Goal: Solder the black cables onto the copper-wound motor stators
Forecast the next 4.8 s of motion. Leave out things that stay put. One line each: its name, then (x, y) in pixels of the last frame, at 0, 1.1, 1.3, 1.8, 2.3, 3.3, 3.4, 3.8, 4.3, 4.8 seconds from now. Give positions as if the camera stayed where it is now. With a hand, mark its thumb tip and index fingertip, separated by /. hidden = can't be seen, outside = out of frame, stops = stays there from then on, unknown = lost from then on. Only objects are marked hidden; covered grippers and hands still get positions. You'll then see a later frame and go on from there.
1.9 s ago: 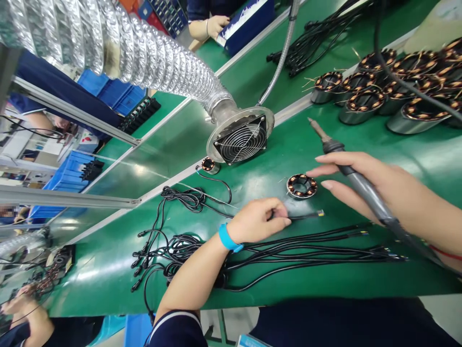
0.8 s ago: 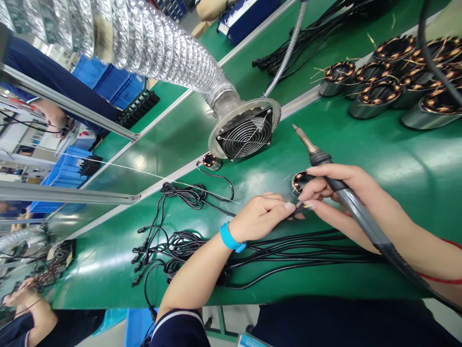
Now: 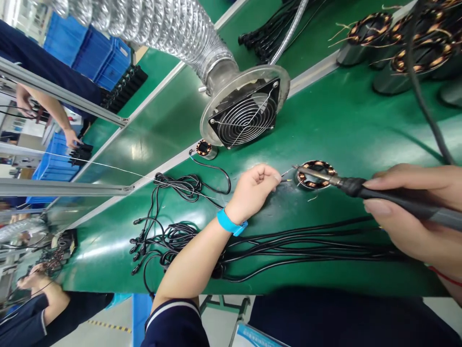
soldering iron: (379, 194) (372, 199) (374, 193) (378, 186) (320, 181) (395, 227) (393, 228) (391, 227) (373, 211) (355, 195)
black cable: (215, 203) (217, 203) (217, 203) (216, 205) (214, 207) (220, 212) stops
left hand: (283, 177)/(276, 181) (283, 175)/(278, 181) (283, 174)/(278, 180) (283, 174)/(277, 179) (282, 174)/(276, 179) (296, 189)/(286, 193) (295, 188)/(287, 193) (295, 187)/(286, 192) (295, 186)/(285, 192) (296, 186)/(289, 190)
right hand: (354, 195)/(361, 192) (346, 199)/(354, 196) (345, 198)/(359, 195) (333, 188)/(316, 161) (296, 179)/(283, 157) (364, 229)/(357, 216) (359, 231)/(358, 213) (360, 233)/(359, 218) unknown

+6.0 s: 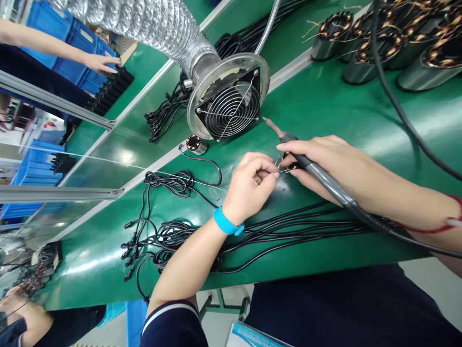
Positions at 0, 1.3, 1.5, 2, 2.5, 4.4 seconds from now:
soldering iron: (310, 166) (360, 197) (359, 201) (352, 200) (337, 177) (346, 154)
right hand: (293, 167)/(272, 150) (342, 207)/(336, 189) (357, 224)/(352, 197) (329, 204)/(320, 197) (317, 183)/(304, 162) (316, 161)/(303, 135)

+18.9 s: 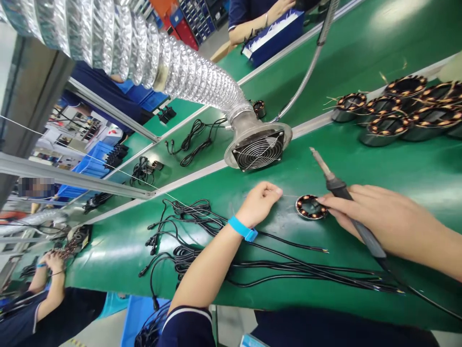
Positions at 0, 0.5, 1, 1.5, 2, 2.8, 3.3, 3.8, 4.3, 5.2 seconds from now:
soldering iron: (349, 206) (325, 207) (329, 203) (333, 201) (339, 198) (345, 196) (334, 202) (337, 200) (369, 203) (360, 207)
black cable: (222, 218) (224, 218) (227, 217) (227, 219) (241, 226) (233, 216) (238, 215) stops
copper-wound motor stator: (312, 207) (306, 208) (310, 206) (313, 203) (316, 195) (313, 191) stops
left hand: (284, 192)/(279, 196) (294, 199)/(290, 205) (292, 206)/(290, 212) (296, 214)/(293, 218) (311, 255)/(307, 245) (299, 209)/(294, 218) (296, 199)/(287, 201) (310, 210)/(294, 214) (290, 199)/(288, 201) (294, 194)/(287, 199)
right hand: (331, 207)/(315, 203) (302, 216)/(296, 201) (304, 212)/(300, 199) (307, 208)/(304, 194) (319, 202)/(308, 184) (311, 202)/(310, 180) (300, 203)/(301, 184) (306, 203)/(305, 184) (362, 203)/(357, 198) (353, 209)/(348, 204)

